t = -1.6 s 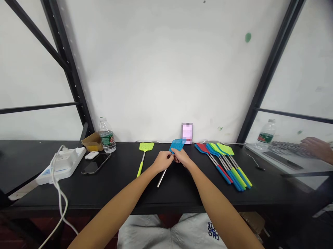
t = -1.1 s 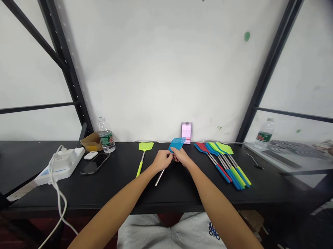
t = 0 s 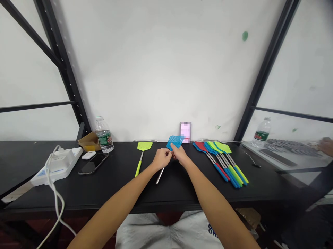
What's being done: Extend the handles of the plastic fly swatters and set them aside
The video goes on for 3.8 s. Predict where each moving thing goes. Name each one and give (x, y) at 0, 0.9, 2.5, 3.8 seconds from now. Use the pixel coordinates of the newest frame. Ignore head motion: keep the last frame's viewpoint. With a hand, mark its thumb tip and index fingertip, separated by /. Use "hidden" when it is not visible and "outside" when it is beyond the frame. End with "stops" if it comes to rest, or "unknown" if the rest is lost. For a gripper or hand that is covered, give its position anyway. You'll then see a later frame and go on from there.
blue fly swatter head: (175, 142) (180, 145) (173, 150) (176, 151)
telescopic metal swatter rod: (162, 172) (161, 172) (167, 161) (175, 158)
left hand: (171, 152)/(171, 158) (173, 154)/(171, 161) (172, 156)/(170, 160) (172, 161)/(170, 163)
right hand: (170, 143)/(173, 150) (175, 147)/(178, 153) (172, 145)/(175, 152) (186, 150)/(188, 151)

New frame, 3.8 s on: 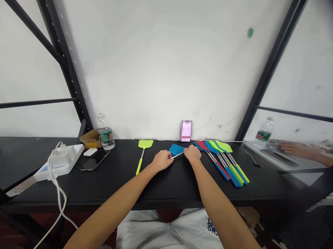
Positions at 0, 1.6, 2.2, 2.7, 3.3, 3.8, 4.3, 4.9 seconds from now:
telescopic metal swatter rod: (176, 156) (177, 159) (178, 154) (178, 150) (177, 151) (180, 147) stops
blue swatter handle grip: hidden hidden (158, 155) (158, 155) (158, 155) (164, 152) stops
left hand: (172, 160)/(171, 161) (171, 162)/(170, 162) (174, 157)/(172, 158) (175, 153)/(172, 155) (174, 153)/(172, 155) (166, 155)/(163, 152) stops
right hand: (187, 148)/(189, 149) (185, 150)/(188, 150) (188, 147)/(188, 149) (185, 142)/(186, 144) (180, 142)/(180, 146) (190, 141)/(188, 144) (189, 141)/(186, 144) (188, 140)/(185, 144)

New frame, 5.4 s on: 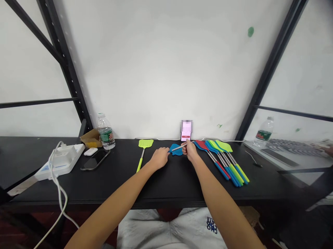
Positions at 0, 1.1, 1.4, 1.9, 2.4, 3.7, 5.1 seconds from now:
blue fly swatter head: (177, 149) (177, 149) (177, 149) (178, 152) (188, 147) (194, 145) (192, 146)
telescopic metal swatter rod: (179, 148) (173, 145) (173, 146) (174, 147) (175, 148) (179, 150) (178, 152)
right hand: (186, 139)/(183, 144) (174, 149)/(181, 147) (172, 151)/(180, 147) (175, 149)/(184, 147) (193, 141)/(193, 144) (203, 141)/(201, 143) (201, 140)/(197, 144)

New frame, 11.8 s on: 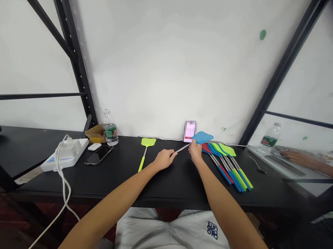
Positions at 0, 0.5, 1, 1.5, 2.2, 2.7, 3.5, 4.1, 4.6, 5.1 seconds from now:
blue fly swatter head: hidden hidden (199, 137) (195, 136) (185, 141) (168, 142) (154, 141) stops
telescopic metal swatter rod: (183, 148) (182, 149) (181, 149) (177, 149) (173, 153) (164, 153) hidden hidden hidden hidden
blue swatter handle grip: hidden hidden hidden hidden (157, 171) (159, 174) (149, 171) stops
blue fly swatter: (214, 162) (214, 162) (214, 162) (214, 162) (214, 162) (214, 162) (215, 162) (214, 162) (210, 163) (207, 165)
left hand: (177, 153)/(174, 158) (176, 154)/(174, 158) (177, 153)/(174, 158) (177, 154)/(174, 156) (174, 153)/(171, 158) (165, 154)/(163, 155) (154, 154)/(152, 151) (152, 153)/(151, 151) (154, 150)/(145, 146) (152, 151)/(146, 146)

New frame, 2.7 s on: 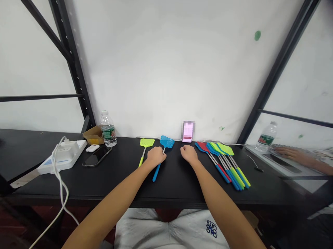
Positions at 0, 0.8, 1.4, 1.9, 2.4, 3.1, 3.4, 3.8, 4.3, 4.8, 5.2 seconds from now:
blue fly swatter head: (167, 142) (153, 141) stops
telescopic metal swatter rod: (162, 153) hidden hidden hidden hidden hidden hidden hidden (146, 154) stops
blue swatter handle grip: (156, 174) (147, 172) (144, 171) (145, 171) (145, 171) (144, 171) (140, 174) (141, 168) stops
blue fly swatter: (213, 161) (213, 161) (212, 162) (208, 163) (206, 164) (201, 162) (196, 162) (195, 161) (195, 161) (189, 154) (191, 149)
left hand: (164, 154)/(162, 155) (153, 154)/(151, 152) (151, 154)/(150, 151) (153, 150)/(143, 146) (151, 151)/(145, 146) (149, 152)/(148, 146) (149, 151)/(148, 147) (152, 151)/(147, 146) (172, 155)/(169, 159) (181, 164)/(177, 164) (181, 163)/(179, 159)
right hand: (182, 148)/(183, 153) (197, 148)/(204, 147) (197, 149)/(203, 147) (195, 150)/(200, 147) (184, 153)/(195, 149) (180, 154)/(189, 150) (177, 152)/(183, 151) (177, 151)/(180, 151) (178, 148)/(182, 151) (176, 141)/(181, 145) (183, 135)/(188, 141)

